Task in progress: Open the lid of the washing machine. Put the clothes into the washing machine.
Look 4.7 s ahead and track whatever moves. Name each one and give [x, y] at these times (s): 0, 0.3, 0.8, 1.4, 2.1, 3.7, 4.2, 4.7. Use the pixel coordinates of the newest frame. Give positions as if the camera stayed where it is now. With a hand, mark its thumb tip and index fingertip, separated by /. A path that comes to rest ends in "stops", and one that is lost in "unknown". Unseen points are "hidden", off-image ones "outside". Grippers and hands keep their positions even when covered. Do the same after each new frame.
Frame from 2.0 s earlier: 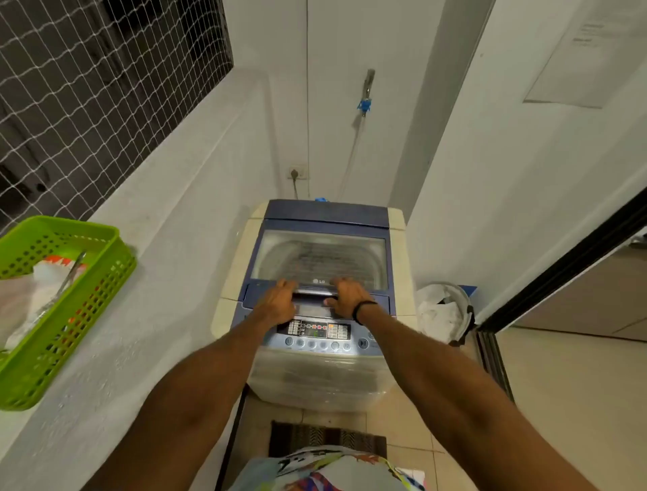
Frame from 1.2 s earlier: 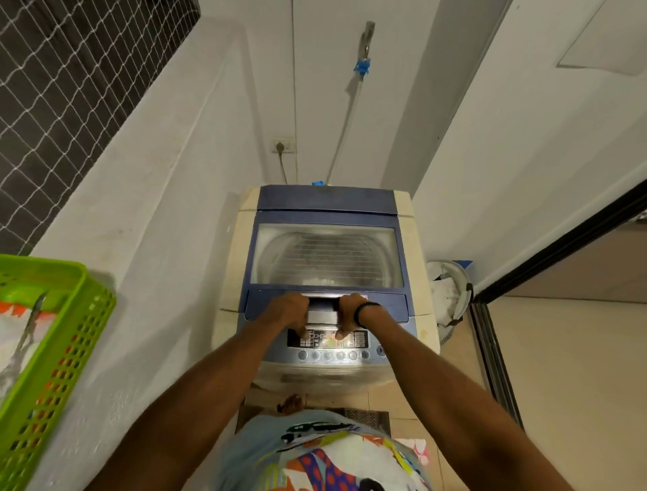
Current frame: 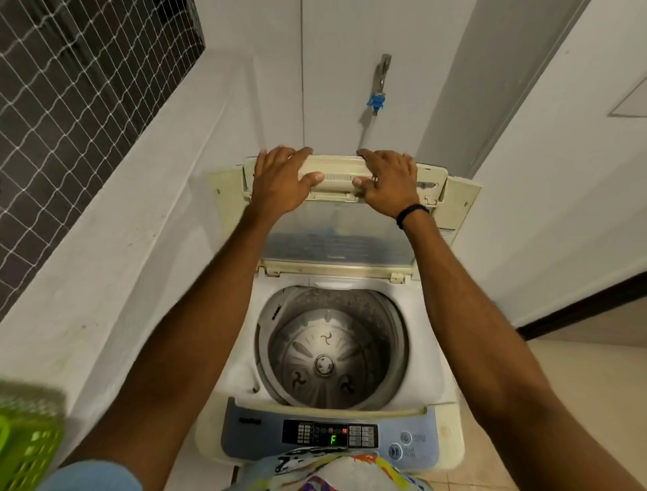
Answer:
washing machine lid: [339, 216] [338, 216] [339, 226] [319, 222] stops
white garment: [462, 347] [462, 347] [462, 347] [462, 347] [462, 347] hidden hidden [507, 325]
left hand: [318, 173]/[308, 151] [317, 174]/[306, 151] [322, 208]/[290, 175] [375, 348]/[365, 327] [529, 428]/[523, 425] unknown
right hand: [357, 181]/[359, 157] [359, 181]/[363, 156] [363, 241]/[383, 193] [457, 346]/[452, 335] [554, 431]/[543, 430] [491, 323]/[483, 325] unknown

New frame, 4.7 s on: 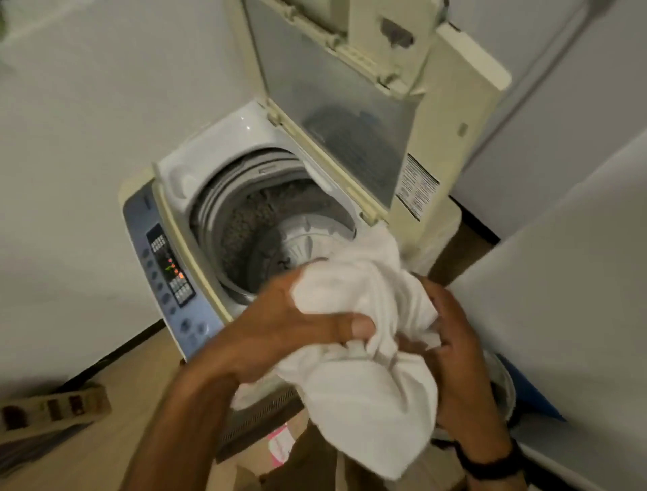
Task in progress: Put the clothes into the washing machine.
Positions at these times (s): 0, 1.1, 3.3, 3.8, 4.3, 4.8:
white garment: [364, 349] [332, 253] hidden hidden hidden hidden
white garment: [382, 355] [382, 355] [310, 241] [296, 254] [289, 252] [289, 252]
left hand: [346, 317]/[340, 263] [439, 358]/[438, 354] [209, 182]/[227, 199] [225, 210]/[228, 230] [356, 355]/[352, 358] [421, 387]/[415, 392]
right hand: [369, 318]/[387, 246] [477, 370]/[467, 369] [202, 201]/[243, 175] [272, 241]/[273, 245] [385, 375]/[379, 376] [457, 424]/[457, 436]

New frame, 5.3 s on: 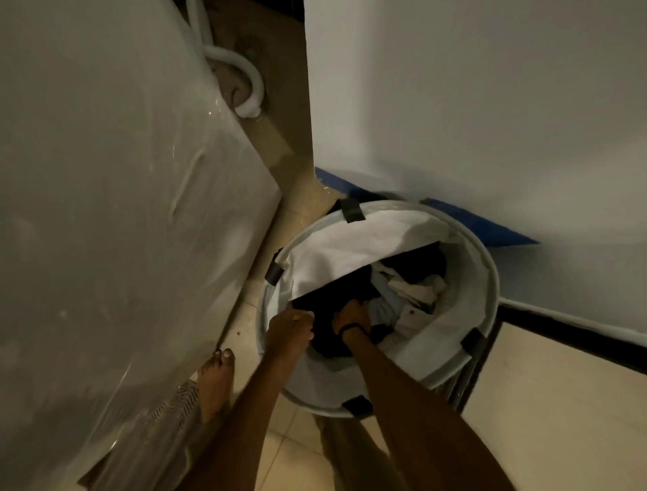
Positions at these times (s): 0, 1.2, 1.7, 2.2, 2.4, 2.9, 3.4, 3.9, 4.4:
black clothes: [332, 312] hidden hidden hidden outside outside stops
blue and pale grey clothes bundle: [384, 304] [384, 304] [384, 304] [384, 304] [384, 304] [384, 304] [384, 304] [377, 292] outside

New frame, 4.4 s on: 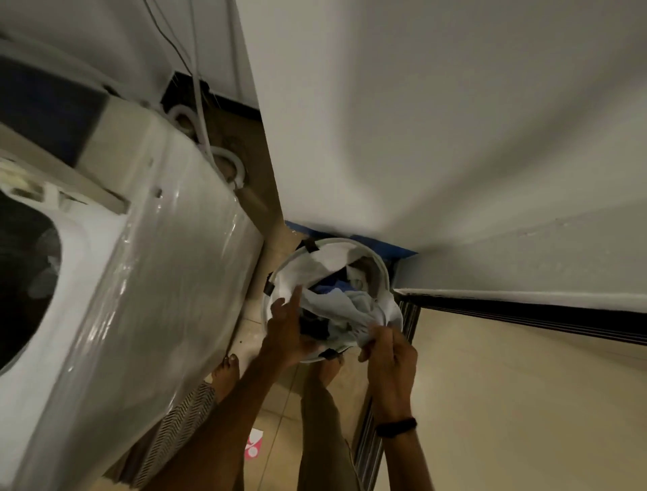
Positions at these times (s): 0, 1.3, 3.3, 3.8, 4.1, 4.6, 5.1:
blue and pale grey clothes bundle: [342, 309] outside hidden [53, 254] stops
off-white garment: [356, 276] hidden [315, 306] [247, 301] [197, 297] [60, 286] [64, 289]

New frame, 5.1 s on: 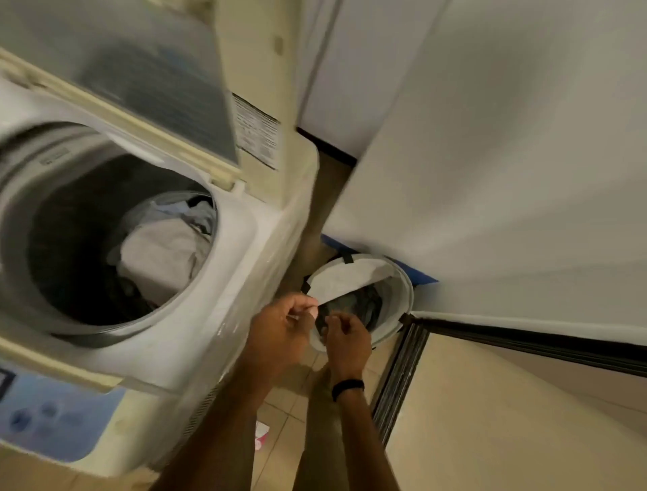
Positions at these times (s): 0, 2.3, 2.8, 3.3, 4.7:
grey-blue denim garment: [356, 306] [376, 331] [321, 319] [87, 150] [149, 240]
left hand: [317, 309]/[321, 304] [357, 349]/[387, 363] [181, 390]/[215, 377] unknown
right hand: [336, 319]/[331, 319] [434, 371]/[424, 372] [373, 449]/[364, 350] unknown

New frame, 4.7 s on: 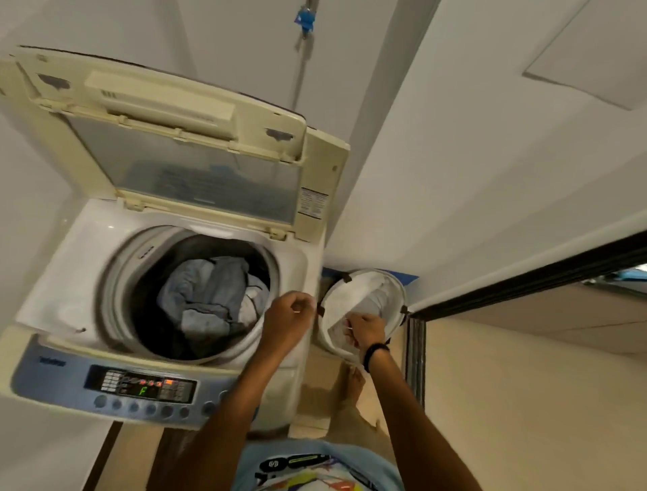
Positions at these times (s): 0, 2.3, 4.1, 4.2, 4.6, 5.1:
white towel-like cloth: [366, 307] [398, 304] [326, 327] [266, 327] [118, 291] [145, 286]
left hand: [313, 302]/[316, 304] [381, 308]/[377, 318] [243, 322]/[252, 292] [178, 320]/[206, 293] [26, 262]/[115, 260] [85, 244]/[130, 258]
right hand: [351, 320]/[345, 322] [417, 307]/[418, 300] unknown

